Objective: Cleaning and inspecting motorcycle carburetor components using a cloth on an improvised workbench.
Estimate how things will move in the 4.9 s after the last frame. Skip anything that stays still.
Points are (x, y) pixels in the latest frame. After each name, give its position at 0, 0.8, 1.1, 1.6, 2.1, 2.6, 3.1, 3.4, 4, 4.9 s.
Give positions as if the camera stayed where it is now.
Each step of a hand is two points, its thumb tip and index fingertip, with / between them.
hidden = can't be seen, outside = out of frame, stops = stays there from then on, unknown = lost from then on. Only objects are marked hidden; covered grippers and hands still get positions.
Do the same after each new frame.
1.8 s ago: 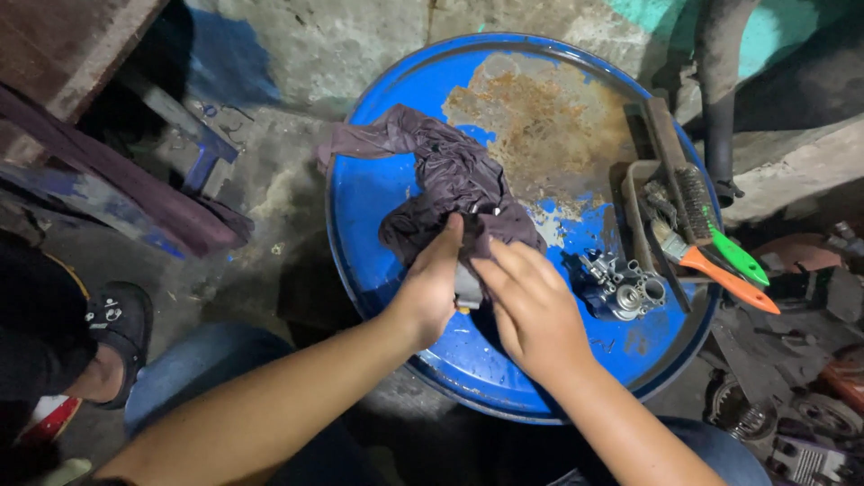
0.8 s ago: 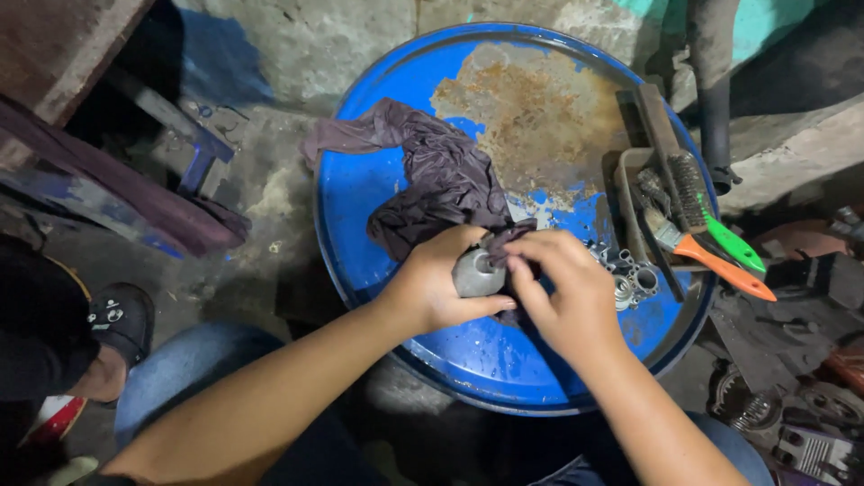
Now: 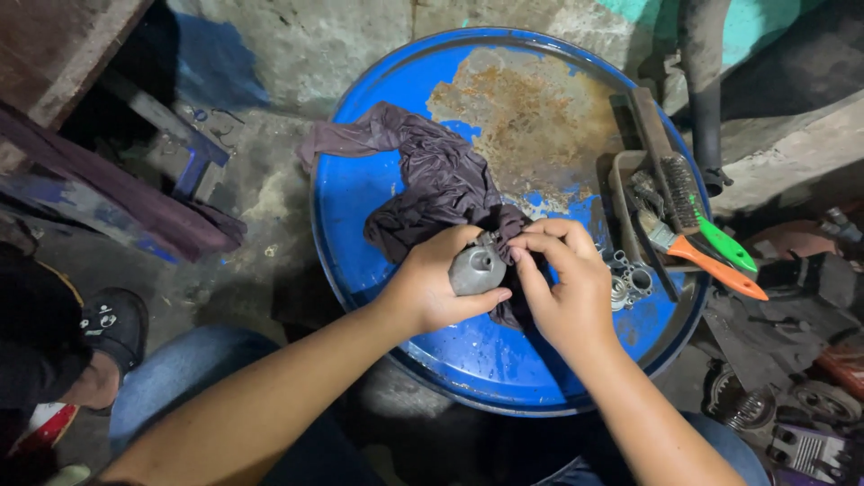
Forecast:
gray metal carburetor float bowl: (478, 266) (479, 271) (483, 275) (480, 273) (487, 287) (485, 284) (482, 268) (477, 281) (475, 281) (478, 300)
left hand: (503, 287)/(492, 238) (504, 289)/(492, 236) (507, 301)/(495, 242) (505, 301)/(493, 244) (504, 311)/(500, 256) (508, 307)/(499, 252) (499, 280)/(491, 231) (477, 287)/(485, 252) (478, 285)/(484, 253) (465, 298)/(488, 270)
right hand: (519, 247)/(516, 244) (515, 265)/(506, 241) (517, 265)/(510, 248) (526, 264)/(519, 253) (519, 271)/(511, 249) (515, 271)/(518, 257) (541, 258)/(548, 245) (568, 246)/(568, 235) (524, 278)/(516, 256) (516, 291)/(529, 277)

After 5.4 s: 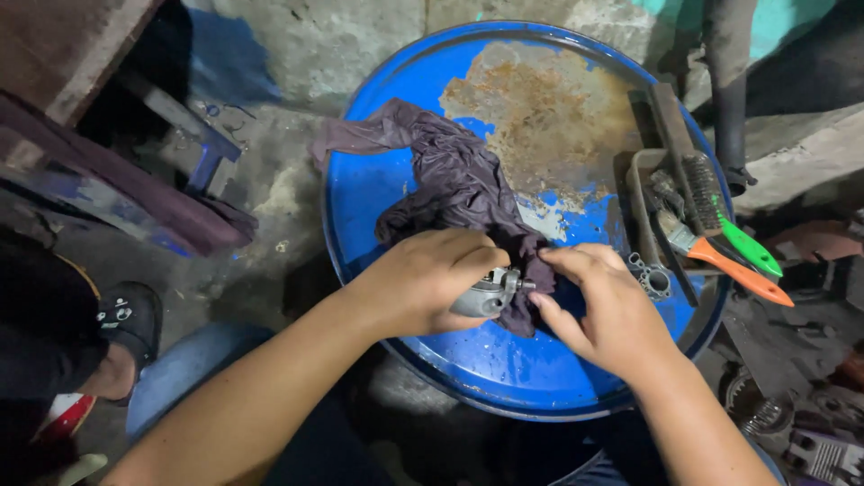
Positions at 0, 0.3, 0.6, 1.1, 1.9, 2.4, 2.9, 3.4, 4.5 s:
gray metal carburetor float bowl: (486, 293) (488, 299) (503, 299) (511, 294) (519, 287) (484, 284) (473, 271) (476, 283) (506, 292)
left hand: (500, 306)/(496, 266) (483, 300)/(496, 270) (490, 267)/(504, 265) (491, 255)/(508, 262) (506, 258)/(521, 252) (500, 330)/(505, 261) (493, 320)/(492, 257) (493, 330)/(491, 269) (479, 291)/(512, 255)
right hand: (540, 297)/(545, 246) (534, 286)/(537, 272) (540, 286)/(537, 283) (542, 271)/(540, 290) (563, 244)/(556, 281) (554, 260)/(552, 265) (589, 242)/(575, 239) (573, 252)/(563, 239) (572, 235)/(558, 262)

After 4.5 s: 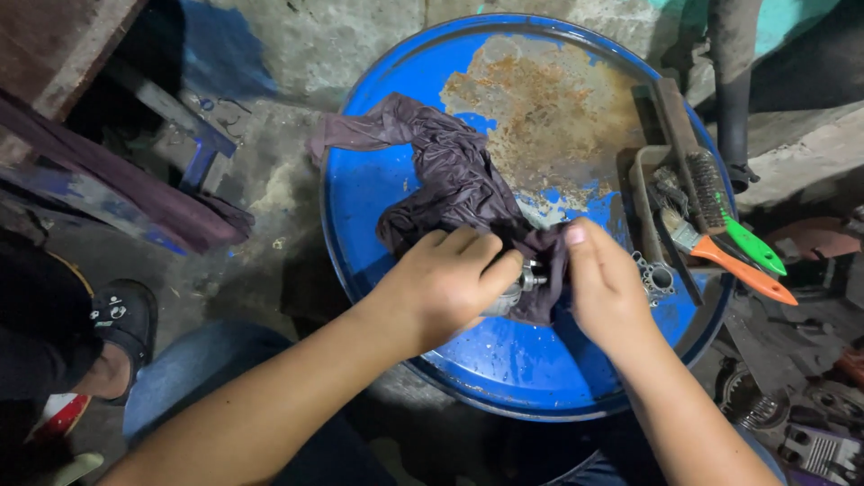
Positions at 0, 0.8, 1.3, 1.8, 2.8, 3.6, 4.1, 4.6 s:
gray metal carburetor float bowl: (510, 292) (490, 313) (503, 298) (510, 282) (486, 276) (470, 307) (486, 296) (489, 296)
left hand: (482, 290)/(517, 254) (502, 351)/(503, 291) (481, 292)/(493, 275) (484, 258)/(497, 254) (457, 254)/(470, 261) (452, 298)/(470, 282) (455, 279)/(472, 271) (468, 262)/(476, 269)
right hand: (576, 234)/(562, 261) (535, 300)/(542, 291) (541, 269)/(543, 285) (545, 252)/(550, 269) (546, 272)/(540, 265) (483, 316)/(501, 287) (513, 285)/(506, 276) (495, 292)/(519, 286)

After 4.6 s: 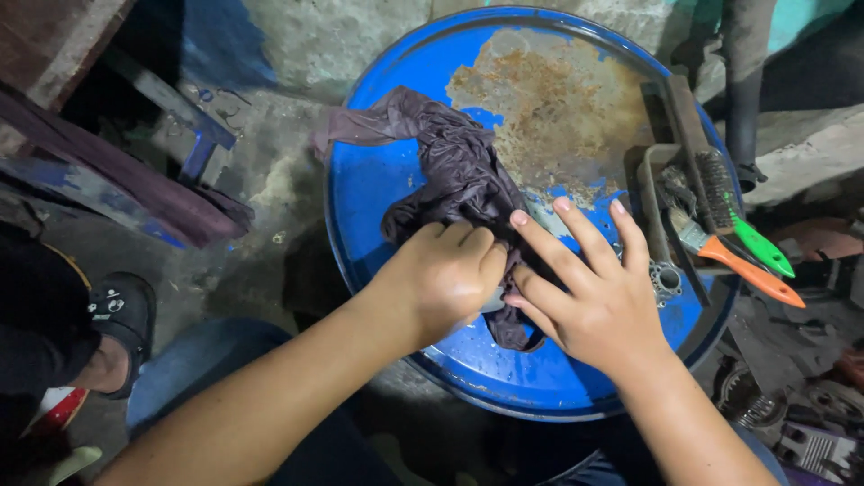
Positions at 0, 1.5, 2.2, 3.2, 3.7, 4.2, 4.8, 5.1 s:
gray metal carburetor float bowl: (497, 296) (497, 291) (490, 296) (498, 283) (478, 229) (471, 242) (488, 253) (489, 255)
left hand: (475, 261)/(484, 269) (474, 262)/(484, 262) (474, 270)/(480, 270) (509, 308)/(498, 254) (465, 192)/(490, 203) (445, 180)/(502, 221) (512, 221)/(517, 242) (516, 223)/(516, 248)
right hand: (504, 292)/(528, 286) (520, 295)/(525, 287) (513, 302)/(515, 293) (588, 250)/(578, 242) (644, 231)/(633, 216) (585, 259)/(582, 253) (504, 289)/(498, 280) (501, 291)/(502, 280)

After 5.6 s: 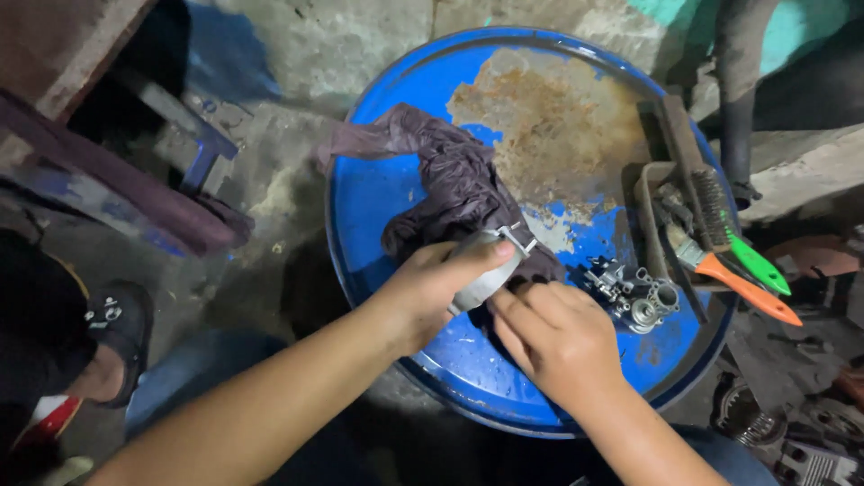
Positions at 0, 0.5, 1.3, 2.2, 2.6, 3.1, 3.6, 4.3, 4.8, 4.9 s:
left hand: (507, 250)/(511, 252) (503, 245)/(499, 258) (508, 214)/(513, 258) (497, 233)/(508, 250) (505, 244)/(507, 260) (503, 241)/(504, 262) (495, 230)/(495, 251) stops
right hand: (497, 310)/(493, 294) (485, 324)/(476, 307) (518, 293)/(512, 278) (525, 289)/(517, 264) (515, 314)/(497, 295) (512, 306)/(494, 281) (520, 300)/(498, 274) (515, 302)/(493, 274) (518, 305)/(519, 316) (511, 293)/(520, 305)

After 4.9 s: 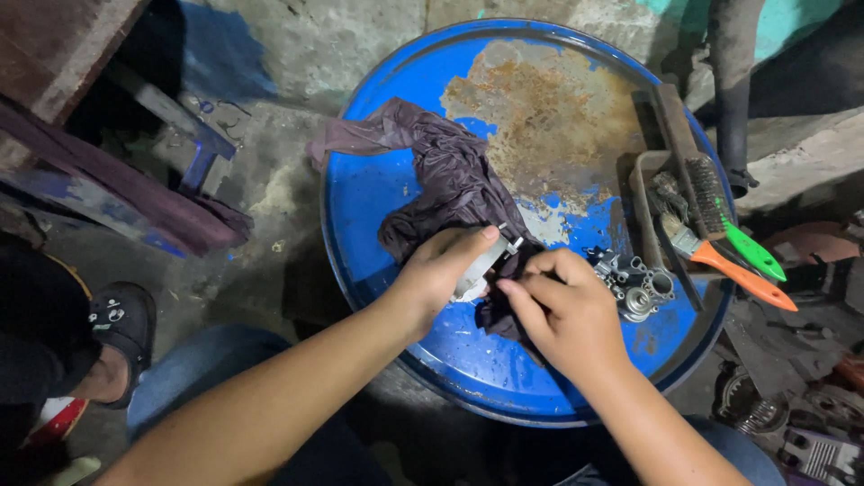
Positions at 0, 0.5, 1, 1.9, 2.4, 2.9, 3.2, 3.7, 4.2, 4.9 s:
left hand: (492, 226)/(488, 247) (502, 235)/(498, 255) (497, 231)/(496, 252) (498, 235)/(494, 253) (499, 236)/(495, 255) (496, 226)/(495, 250) (500, 231)/(497, 255) (492, 230)/(494, 257) (493, 227)/(496, 257) (510, 239)/(504, 260)
right hand: (506, 284)/(516, 296) (507, 271)/(503, 272) (511, 272)/(511, 270) (508, 271)/(512, 270) (603, 234)/(613, 247) (521, 300)/(525, 289) (525, 260)/(523, 250) (504, 271)/(507, 270) (525, 256)/(521, 250) (514, 278)/(509, 268)

